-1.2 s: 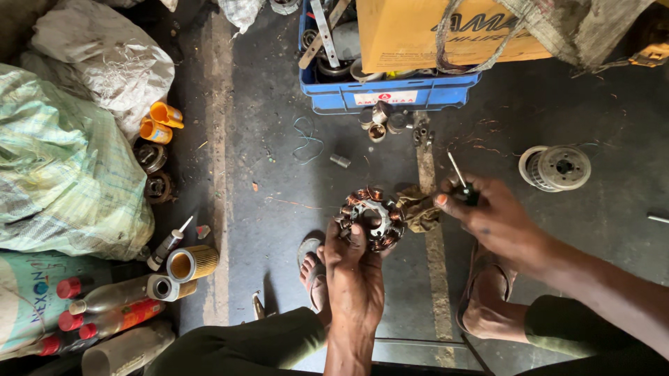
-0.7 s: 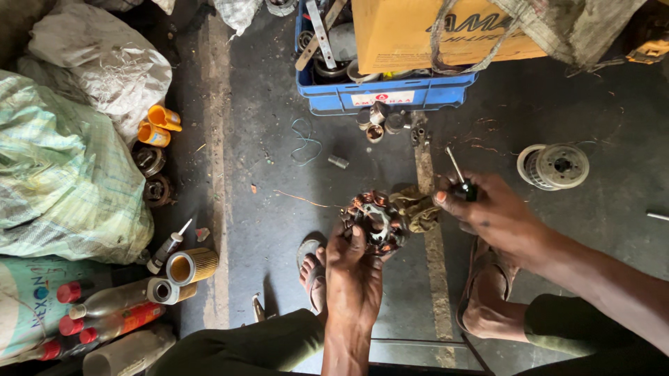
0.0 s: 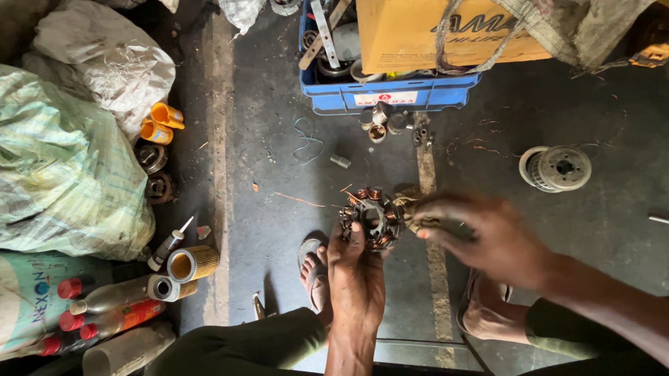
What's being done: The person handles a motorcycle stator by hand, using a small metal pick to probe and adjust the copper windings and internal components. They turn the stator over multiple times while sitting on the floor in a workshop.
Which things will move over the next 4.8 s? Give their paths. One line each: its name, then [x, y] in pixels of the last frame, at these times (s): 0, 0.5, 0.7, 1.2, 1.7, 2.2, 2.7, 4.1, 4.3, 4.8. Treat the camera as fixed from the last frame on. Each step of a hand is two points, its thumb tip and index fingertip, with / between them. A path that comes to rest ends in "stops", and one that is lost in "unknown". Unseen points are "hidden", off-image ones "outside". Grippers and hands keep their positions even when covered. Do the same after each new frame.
motorcycle stator with copper windings: [369, 219] [362, 218] [362, 218] [367, 218] [361, 214] [372, 219] [363, 215] [342, 203] [345, 204] [364, 205]
small green-handled screwdriver pick: [439, 222] [421, 234] [415, 237] [409, 239] [394, 299] hidden hidden [430, 268] [430, 279] [430, 279]
left hand: [355, 227]/[357, 211] [345, 226]/[353, 211] [350, 227]/[346, 205] [358, 230]/[347, 213] [355, 228]/[343, 213] [366, 239]/[339, 217] [352, 227]/[349, 210] [334, 220]/[327, 198] [342, 221]/[330, 200] [361, 225]/[347, 202]
right hand: [426, 235]/[419, 219] [422, 241]/[420, 211] [429, 256]/[419, 227] [410, 251]/[404, 239] [412, 307]/[407, 299] [423, 264]/[400, 248] [442, 253]/[423, 230] [427, 272]/[425, 254] [430, 264]/[420, 250] [412, 230]/[403, 199]

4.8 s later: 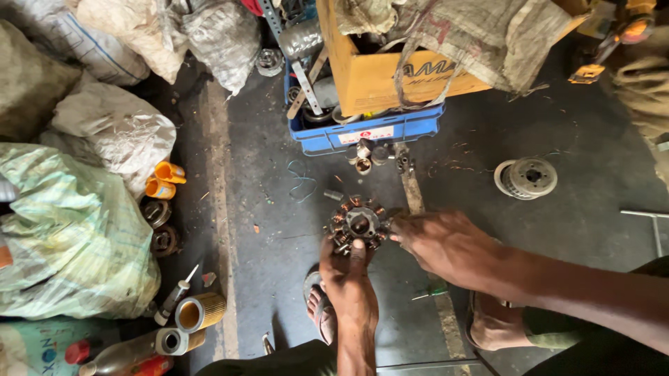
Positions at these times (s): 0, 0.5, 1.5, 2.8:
left hand: [358, 243]/[344, 224] [371, 242]/[361, 223] [344, 239]/[335, 226] [359, 244]/[345, 226]
right hand: [404, 243]/[393, 216] [429, 249]/[411, 224] [446, 258]/[445, 266] [418, 233]/[408, 233]

